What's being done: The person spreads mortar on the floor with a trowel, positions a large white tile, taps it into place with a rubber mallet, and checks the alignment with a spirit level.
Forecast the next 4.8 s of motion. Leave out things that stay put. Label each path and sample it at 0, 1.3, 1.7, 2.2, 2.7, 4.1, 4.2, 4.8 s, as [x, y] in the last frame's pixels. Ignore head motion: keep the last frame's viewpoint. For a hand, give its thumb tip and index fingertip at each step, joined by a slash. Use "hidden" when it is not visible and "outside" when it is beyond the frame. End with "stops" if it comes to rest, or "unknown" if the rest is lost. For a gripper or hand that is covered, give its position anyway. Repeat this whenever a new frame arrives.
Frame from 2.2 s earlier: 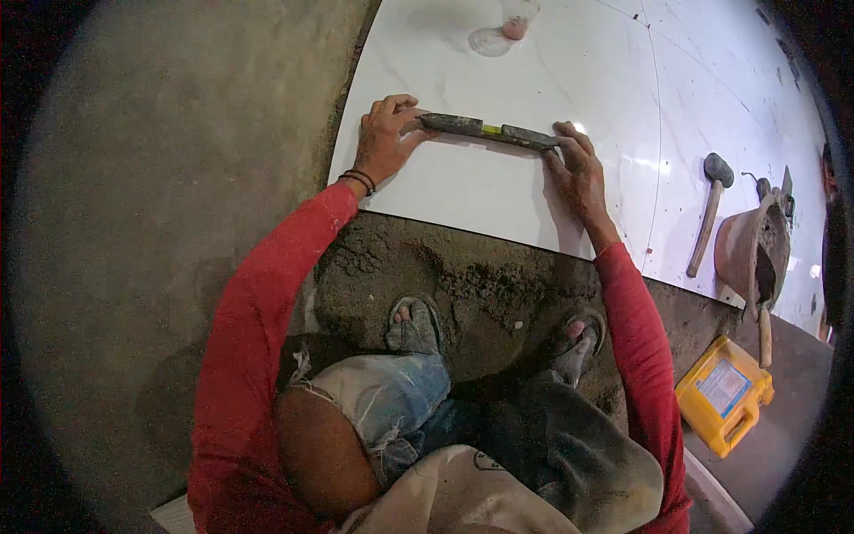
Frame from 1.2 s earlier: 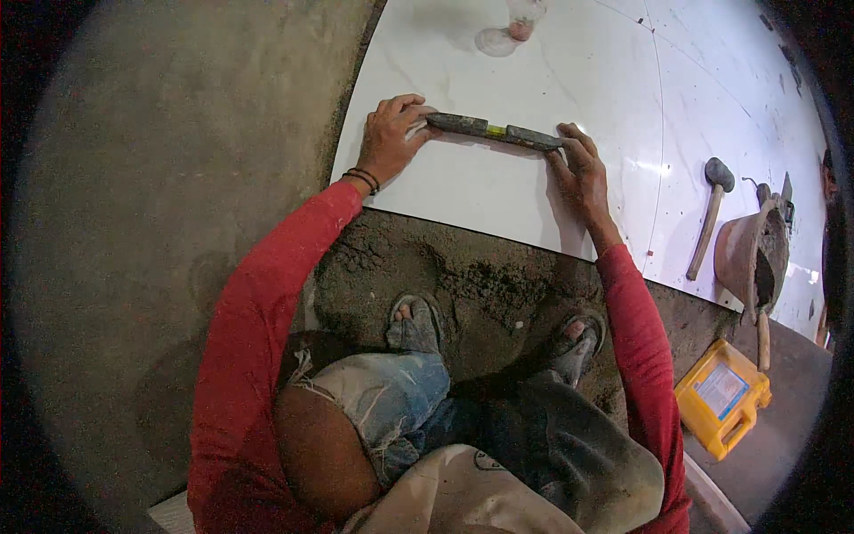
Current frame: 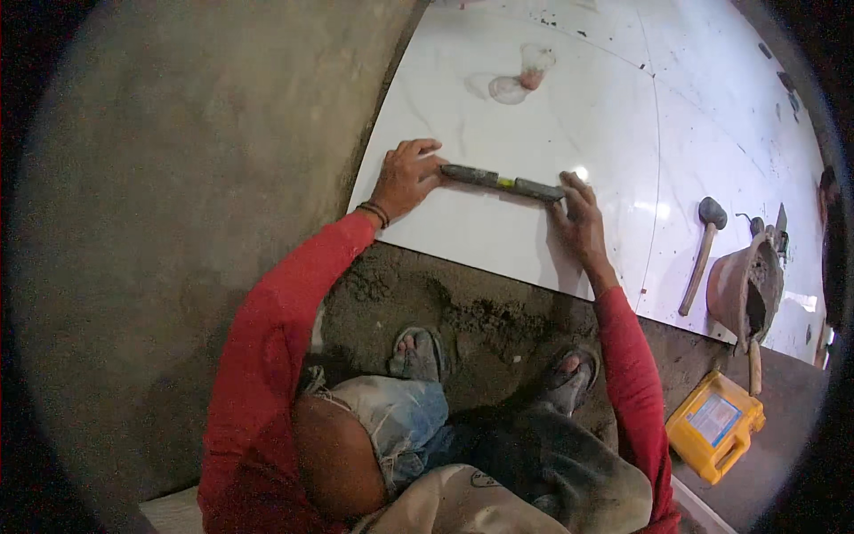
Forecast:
rubber mallet with wooden handle: [707, 240] [698, 173] [493, 105] [460, 82] [454, 64] [422, 184] [436, 206] [445, 214]
left hand: [433, 180]/[439, 165] [425, 176]/[418, 137] [423, 190]/[403, 145] unknown
right hand: [556, 204]/[560, 187] [676, 199]/[663, 207] [541, 149]/[551, 143] [495, 123]/[510, 123] [500, 108]/[516, 109] [469, 236]/[478, 218] [473, 261]/[482, 244] [475, 271]/[494, 258]

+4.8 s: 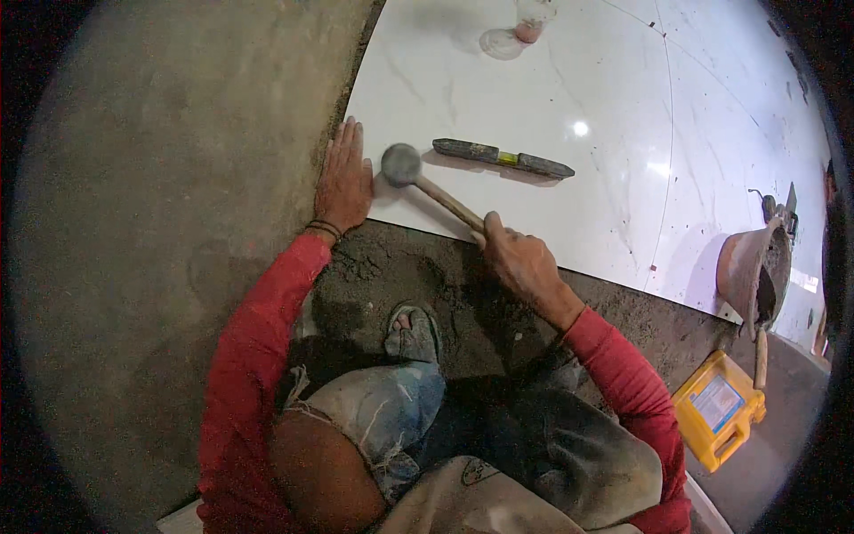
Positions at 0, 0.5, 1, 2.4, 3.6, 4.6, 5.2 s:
rubber mallet with wooden handle: [430, 188] [411, 197] [395, 168] [393, 63] [399, 42] [434, 41] [624, 119]
right hand: [469, 245]/[489, 230] [456, 246]/[479, 232] [462, 236]/[482, 223] [464, 89]/[483, 82] [465, 88]/[487, 89] [489, 80]/[513, 85] [608, 198]/[619, 204]

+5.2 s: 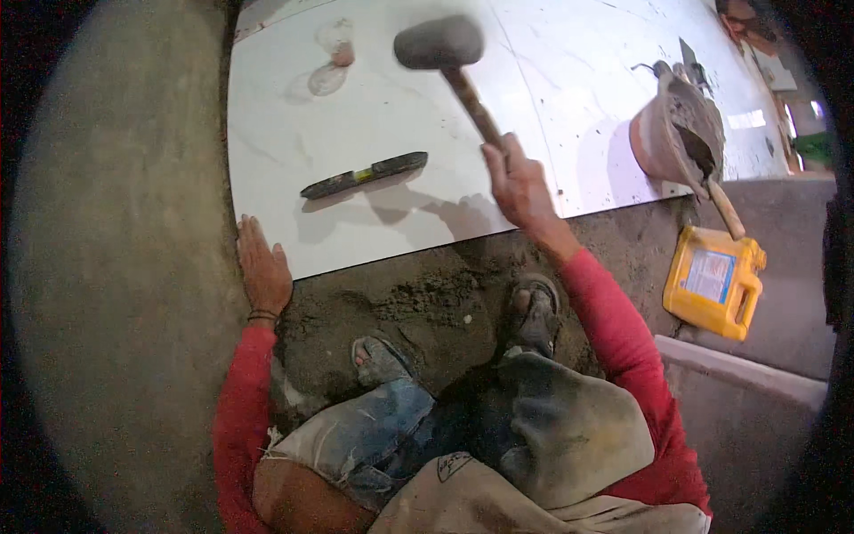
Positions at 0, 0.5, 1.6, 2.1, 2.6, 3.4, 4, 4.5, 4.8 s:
rubber mallet with wooden handle: [456, 77] [412, 100] [494, 202] [483, 191] [436, 97] outside outside outside outside
left hand: [275, 247]/[251, 218] [270, 247]/[248, 219] [267, 248]/[245, 220] [269, 249]/[246, 221] [264, 222]/[245, 191] [311, 27]/[291, 15] [312, 27]/[291, 17] [315, 23]/[297, 12] [319, 23]/[297, 12]
right hand: [477, 155]/[493, 154] [452, 172]/[473, 171] [514, 264]/[529, 261] [511, 240]/[526, 238] [479, 145]/[494, 143] outside outside outside outside

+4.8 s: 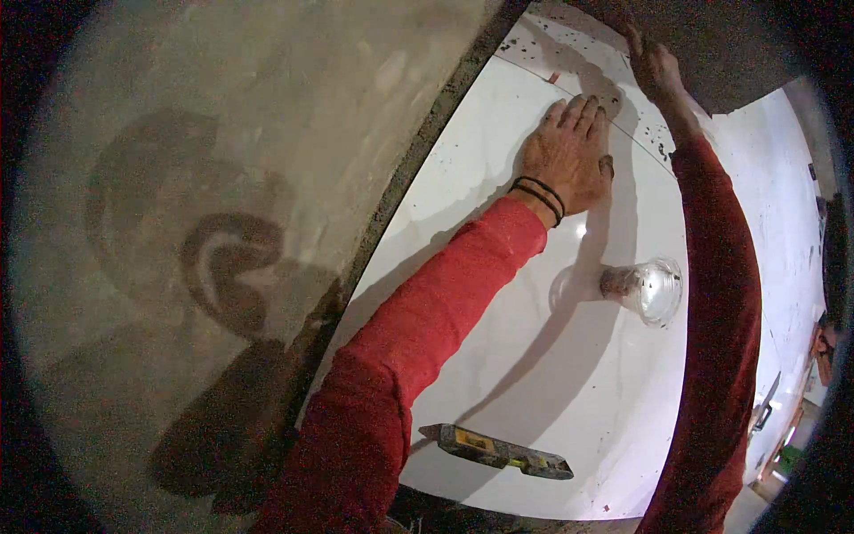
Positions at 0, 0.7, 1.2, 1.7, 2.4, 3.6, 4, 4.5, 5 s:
rubber mallet with wooden handle: [627, 13] [681, 20] [656, 60] [691, 90] [717, 123] [731, 207] [715, 179] [690, 128] [730, 178]
left hand: [605, 160]/[593, 111] [617, 160]/[607, 108] [578, 148]/[574, 98] [576, 148]/[581, 103] [581, 149]/[577, 100] [575, 139]/[577, 96] [578, 141]/[579, 96] [582, 147]/[578, 99] [587, 147]/[586, 100]
right hand: [620, 47]/[621, 33] [682, 51]/[678, 34] [660, 90]/[658, 111] [684, 127]/[679, 146] [705, 182]/[708, 170] [738, 253]/[741, 242] [714, 236]/[717, 232] [697, 187]/[695, 192] [704, 245]/[712, 227]

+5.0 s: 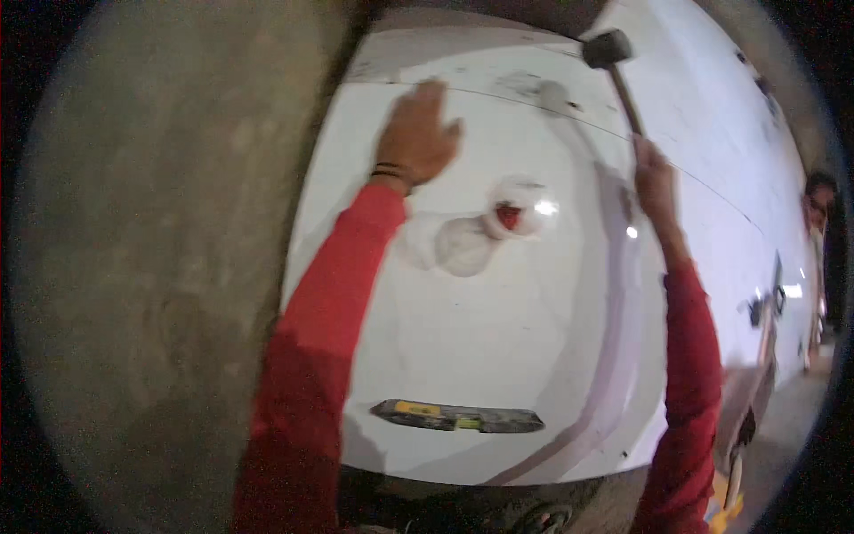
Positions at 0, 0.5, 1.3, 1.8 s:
rubber mallet with wooden handle: [619, 83] [601, 113] [604, 117] [629, 197]
left hand: [449, 123]/[432, 84] [426, 123]/[416, 84] [418, 124]/[408, 87] [375, 178]/[370, 139]
right hand: [621, 160]/[623, 139] [608, 167]/[616, 142] [601, 180]/[611, 152] [615, 272]/[634, 242]

